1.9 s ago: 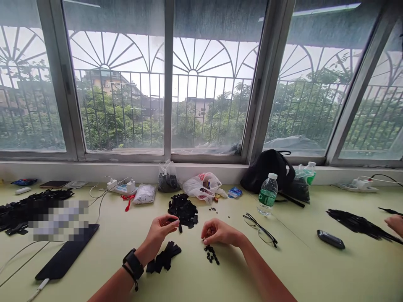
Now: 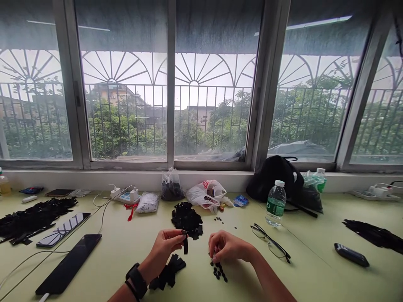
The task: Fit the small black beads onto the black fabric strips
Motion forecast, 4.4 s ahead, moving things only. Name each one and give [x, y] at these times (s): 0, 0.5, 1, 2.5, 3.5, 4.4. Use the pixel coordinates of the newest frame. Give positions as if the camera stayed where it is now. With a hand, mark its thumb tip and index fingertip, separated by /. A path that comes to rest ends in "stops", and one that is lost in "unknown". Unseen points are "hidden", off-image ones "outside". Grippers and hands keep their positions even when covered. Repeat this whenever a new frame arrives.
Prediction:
small black bead: hidden hidden [214, 259] [192, 240] [191, 237] hidden
left hand: [186, 236]/[187, 235] [182, 236]/[182, 233] [186, 241]/[188, 235] [190, 240]/[188, 235] [190, 241]/[192, 241] [191, 243]/[191, 243]
right hand: [215, 267]/[212, 258] [218, 267]/[215, 258] [218, 267]/[215, 259] [193, 247]/[193, 237] [190, 245]/[194, 234] [203, 245]/[202, 245]

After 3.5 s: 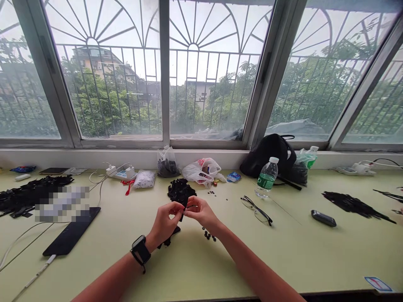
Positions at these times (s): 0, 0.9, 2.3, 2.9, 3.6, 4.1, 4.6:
right hand: [184, 214]/[188, 206] [196, 214]/[195, 214] [183, 212]/[185, 213] [185, 212]/[187, 211] [184, 214]/[186, 211] stops

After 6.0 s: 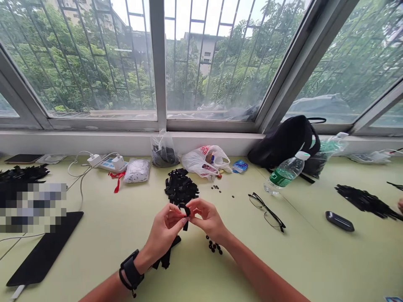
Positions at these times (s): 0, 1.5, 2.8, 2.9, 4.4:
black fabric strip: hidden [169, 228] [177, 209] [180, 209] [182, 214]
left hand: [187, 219]/[181, 217] [170, 229]/[167, 228] [178, 214]/[179, 205] [181, 215]/[181, 213] [180, 212]/[179, 206]
right hand: [188, 217]/[188, 207] [205, 223]/[203, 221] [191, 211]/[185, 203] [186, 218]/[182, 204] [209, 232]/[208, 226]

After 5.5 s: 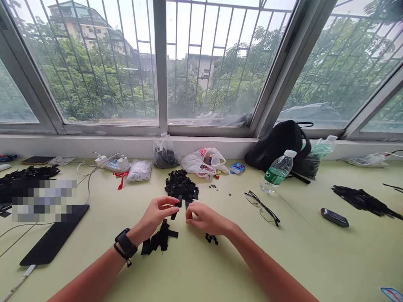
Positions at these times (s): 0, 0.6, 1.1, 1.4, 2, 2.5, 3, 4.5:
black fabric strip: [175, 212] [183, 209] [184, 205] [183, 207] [181, 212] [183, 213] [184, 221] [182, 209]
black fabric strip: [172, 234] [172, 234] [172, 234] [170, 235] hidden hidden hidden [162, 228]
left hand: [179, 208]/[180, 203] [185, 216]/[186, 210] [170, 246]/[167, 228] [170, 238]/[167, 226] [184, 218]/[185, 212] [184, 213]/[182, 222] [181, 221]/[176, 228] [181, 208]/[184, 203]
right hand: [189, 221]/[189, 222] [180, 217]/[181, 211] [191, 202]/[189, 200] [189, 204]/[188, 203] [187, 209]/[185, 209] [185, 214]/[190, 218] [189, 220]/[196, 222] [184, 214]/[189, 221]

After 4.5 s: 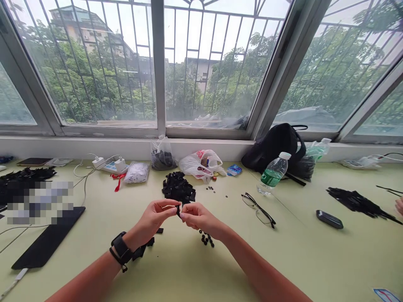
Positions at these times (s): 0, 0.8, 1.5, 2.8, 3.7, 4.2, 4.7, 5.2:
black fabric strip: [179, 211] [175, 202] [181, 221] [181, 217] [179, 216] [177, 215] [179, 219] [182, 217]
left hand: [177, 209]/[181, 205] [176, 207]/[175, 200] [182, 216]/[182, 215] [178, 216]/[180, 220] [176, 215]/[180, 215] [176, 214]/[178, 217] [178, 214]/[181, 216] [182, 216]/[183, 212]
right hand: [181, 216]/[186, 223] [198, 223]/[199, 221] [187, 214]/[190, 217] [182, 211]/[181, 214] [184, 214]/[184, 215] [183, 216]/[183, 216] [181, 213]/[180, 213] [181, 221]/[182, 209]

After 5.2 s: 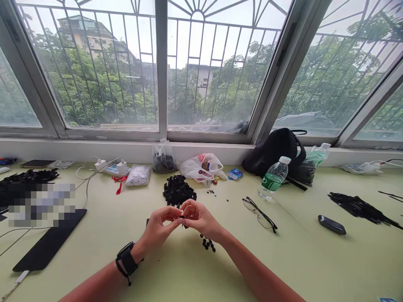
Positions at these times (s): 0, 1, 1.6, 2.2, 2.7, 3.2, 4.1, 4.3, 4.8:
black fabric strip: [183, 221] [180, 217] [178, 213] [182, 214] [179, 217] [182, 216] [192, 217] stops
left hand: [183, 220]/[184, 216] [182, 217]/[182, 224] [174, 208]/[172, 217] [180, 215]/[180, 226] [182, 217]/[180, 226] [180, 217]/[176, 225] [176, 217]/[166, 224] [175, 215]/[165, 225] [164, 217]/[161, 216]
right hand: [182, 225]/[183, 213] [180, 220]/[183, 221] [186, 209]/[192, 218] [186, 210]/[190, 217] [182, 218]/[180, 221] [185, 213]/[186, 216] [197, 208]/[198, 210] [196, 207]/[198, 209] [196, 209]/[201, 215]

